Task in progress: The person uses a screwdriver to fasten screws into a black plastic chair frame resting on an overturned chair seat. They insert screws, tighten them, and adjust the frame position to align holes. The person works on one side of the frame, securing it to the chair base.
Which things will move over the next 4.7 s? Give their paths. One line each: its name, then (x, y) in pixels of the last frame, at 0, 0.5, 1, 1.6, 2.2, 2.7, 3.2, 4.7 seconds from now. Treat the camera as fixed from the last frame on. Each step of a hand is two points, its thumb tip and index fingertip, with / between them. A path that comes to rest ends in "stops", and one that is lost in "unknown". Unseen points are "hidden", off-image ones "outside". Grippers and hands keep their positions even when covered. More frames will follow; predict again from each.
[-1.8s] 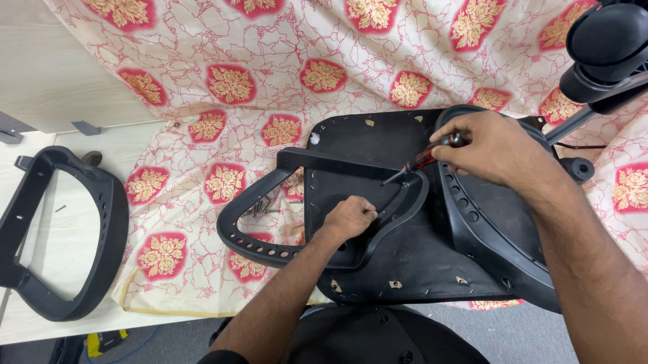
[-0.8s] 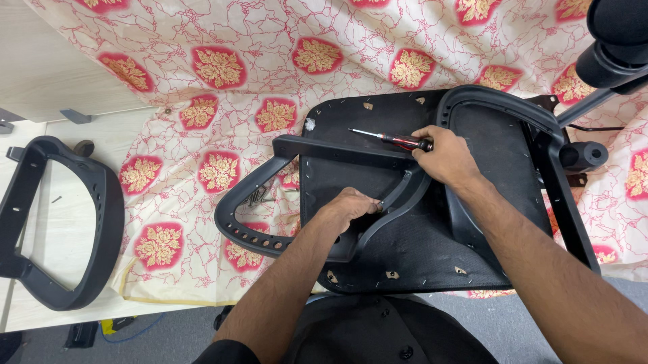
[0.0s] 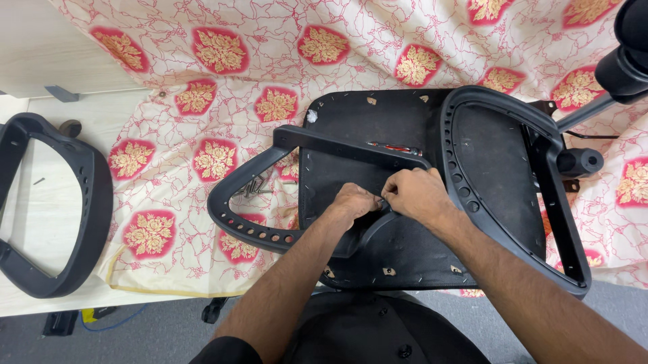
small metal screw: (384, 202) (378, 203) (375, 206) (374, 206) (380, 206) (378, 205) hidden (322, 192)
left hand: (380, 207)/(380, 204) (378, 207)/(379, 205) (375, 210)/(381, 204) (377, 211)/(382, 201) (375, 210)/(379, 205) (373, 206)/(379, 202) (370, 212)/(378, 202) (323, 194)/(331, 189)
right hand: (387, 196)/(387, 199) (384, 206)/(389, 205) (387, 210)/(393, 204) (382, 212)/(396, 201) (385, 205)/(389, 202) (388, 201)/(387, 202) (384, 213)/(394, 204) (361, 175)/(363, 172)

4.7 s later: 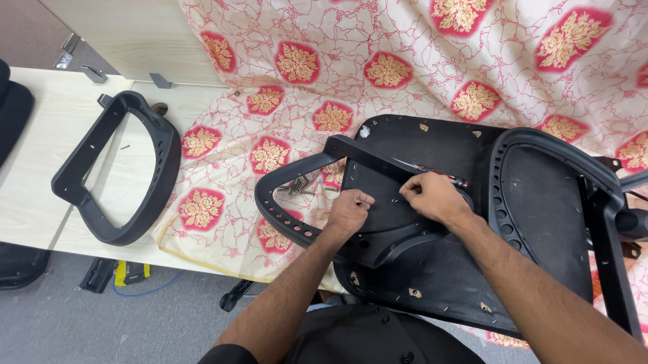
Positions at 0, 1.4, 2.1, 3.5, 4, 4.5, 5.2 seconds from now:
red and black screwdriver: (431, 173) (404, 212) (387, 217) (346, 226) stops
small metal screw: (362, 202) (367, 238) (374, 232) hidden hidden (372, 239) (375, 242)
left hand: (363, 205)/(371, 202) (367, 236)/(363, 233) (374, 235)/(367, 234) (368, 241)/(373, 236) (367, 242)/(373, 235) (370, 241)/(372, 238) (373, 243)/(372, 239)
right hand: (404, 193)/(406, 191) (406, 214)/(405, 200) (390, 215)/(387, 203) (377, 240)/(391, 239) (376, 241)/(390, 240) (386, 222)/(393, 222) (411, 180)/(409, 174)

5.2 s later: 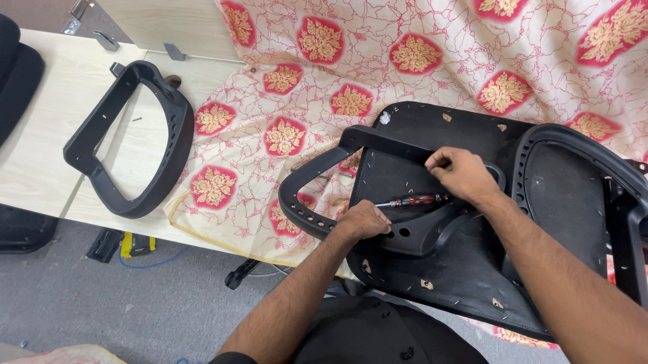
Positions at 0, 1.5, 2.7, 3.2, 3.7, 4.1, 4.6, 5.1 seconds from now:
red and black screwdriver: (413, 200) (507, 163) outside outside outside outside (646, 215) (622, 220)
black plastic armrest frame: (383, 192) (374, 197) (355, 196) stops
small metal screw: (391, 232) hidden (443, 221) stops
left hand: (389, 232)/(388, 229) (405, 233)/(401, 227) (441, 224)/(441, 225) (441, 225)/(440, 227) (439, 228)/(436, 225) stops
right hand: (433, 170)/(431, 164) (488, 174)/(499, 162) (511, 185)/(533, 156) (484, 213)/(506, 184) (486, 214)/(509, 186) (500, 201)/(537, 187) (510, 194)/(531, 191) (499, 201)/(517, 215)

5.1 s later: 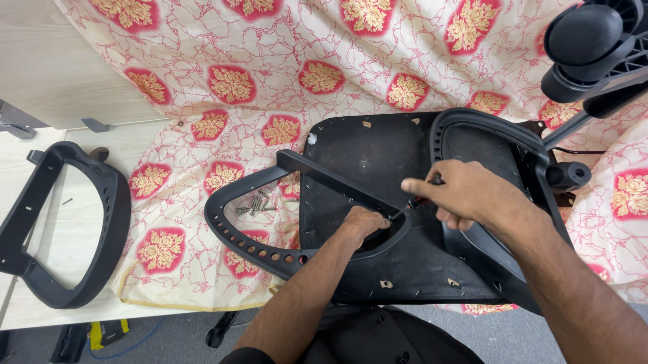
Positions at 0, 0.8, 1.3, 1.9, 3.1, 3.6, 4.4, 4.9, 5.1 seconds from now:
red and black screwdriver: (419, 198) (415, 212) (414, 214) (411, 216) (413, 211) (414, 210) (416, 209) (416, 207) (415, 212)
right hand: (416, 189)/(437, 197) (423, 212)/(426, 213) (419, 208)/(437, 211) (415, 210)/(432, 222) (422, 211)/(428, 210) (421, 208)/(427, 209) (416, 201)/(435, 213) (417, 215)/(418, 199) (417, 209)/(436, 209)

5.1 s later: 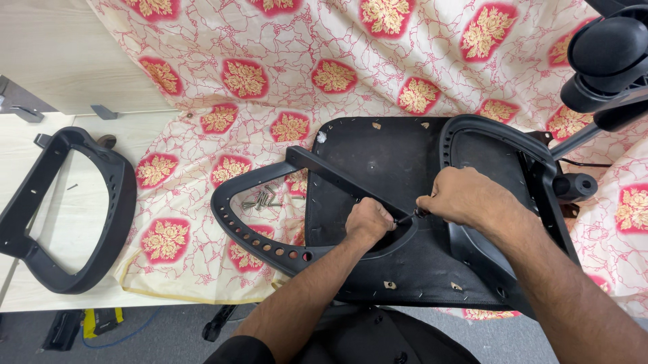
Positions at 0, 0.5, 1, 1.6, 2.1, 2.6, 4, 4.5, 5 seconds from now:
red and black screwdriver: (421, 210) (422, 214) (424, 209) (429, 207) (425, 185) (437, 185) (435, 185) stops
small metal screw: (395, 223) (399, 227) hidden hidden hidden hidden (429, 201) stops
left hand: (393, 226)/(389, 226) (387, 228)/(393, 223) (398, 232)/(401, 218) (410, 224)/(411, 218) (405, 212)/(410, 208) (415, 214)/(412, 207) (412, 202)/(417, 195) (420, 210)/(407, 197) (403, 209)/(401, 205)
right hand: (424, 207)/(442, 209) (419, 204)/(438, 214) (416, 221)/(423, 203) (417, 223)/(424, 203) (414, 192)/(413, 165) (430, 185)/(443, 156) (438, 190)/(453, 147) (423, 188)/(446, 153) (435, 184)/(449, 146)

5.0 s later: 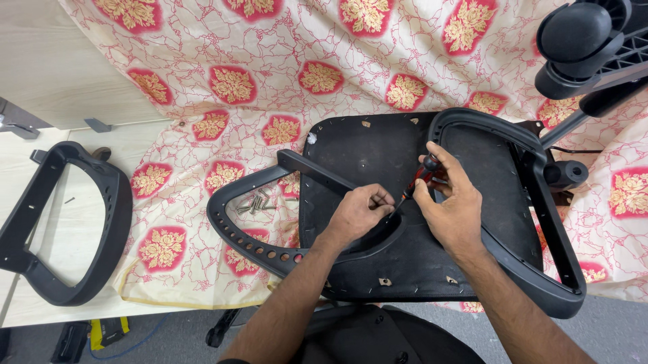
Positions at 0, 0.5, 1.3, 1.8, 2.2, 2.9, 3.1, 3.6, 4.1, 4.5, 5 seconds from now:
red and black screwdriver: (418, 180) (418, 182) (428, 177) (428, 179) (423, 182) (432, 178) (431, 178) (430, 178) (425, 180) (420, 178) (425, 172)
black plastic armrest frame: (301, 215) (301, 215) (306, 199) stops
small metal screw: (395, 206) (395, 206) (395, 206) (395, 206) (393, 192) (396, 193) (393, 194) stops
left hand: (393, 209)/(391, 204) (360, 226)/(348, 241) (369, 215)/(361, 229) (376, 205)/(368, 214) (388, 203)/(388, 205) (396, 202)/(392, 201) (393, 201)/(391, 202) (381, 201)/(384, 200) (372, 211)/(365, 204) (378, 212)/(373, 199) (384, 202)/(386, 197)
right hand: (420, 183)/(432, 144) (421, 182)/(431, 146) (437, 175)/(450, 143) (434, 179)/(446, 151) (428, 184)/(440, 156) (438, 181)/(455, 149) (438, 181)/(456, 150) (438, 180)/(456, 150) (426, 182)/(437, 152) (418, 183)/(427, 153) (424, 175)/(431, 145)

